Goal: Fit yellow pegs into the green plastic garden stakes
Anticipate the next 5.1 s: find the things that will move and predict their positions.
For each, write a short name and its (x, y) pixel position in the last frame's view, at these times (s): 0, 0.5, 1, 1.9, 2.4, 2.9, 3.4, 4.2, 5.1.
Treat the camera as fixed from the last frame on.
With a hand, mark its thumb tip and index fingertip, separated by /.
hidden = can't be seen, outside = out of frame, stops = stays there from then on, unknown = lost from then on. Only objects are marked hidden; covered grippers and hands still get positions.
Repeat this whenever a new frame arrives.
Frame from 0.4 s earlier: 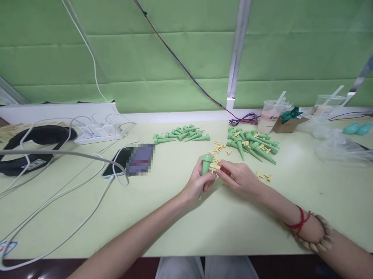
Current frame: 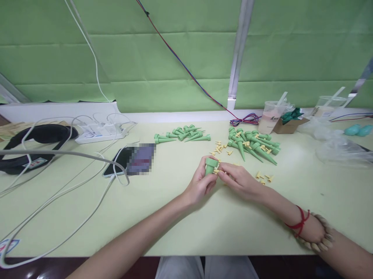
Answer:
green plastic garden stake: (210, 167) (210, 167) (206, 165) (208, 167) (208, 171) (210, 167) (238, 153) (234, 148) (235, 147)
small yellow peg: (217, 170) (217, 169) (215, 166) (216, 169) (218, 170) (218, 165) (242, 151) hidden hidden
left hand: (218, 174)/(217, 164) (217, 173)/(217, 162) (216, 170)/(214, 162) (215, 172)/(215, 161) (211, 165)/(218, 162) (211, 165)/(212, 160) (209, 161)/(206, 151) (205, 157)/(205, 148) (197, 143)/(200, 143)
right hand: (219, 171)/(224, 181) (217, 171)/(227, 183) (218, 172)/(222, 176) (216, 168)/(223, 181) (213, 175)/(217, 180) (212, 178)/(211, 167) (236, 157)/(239, 153) (241, 154)/(233, 153) (240, 151)/(236, 148)

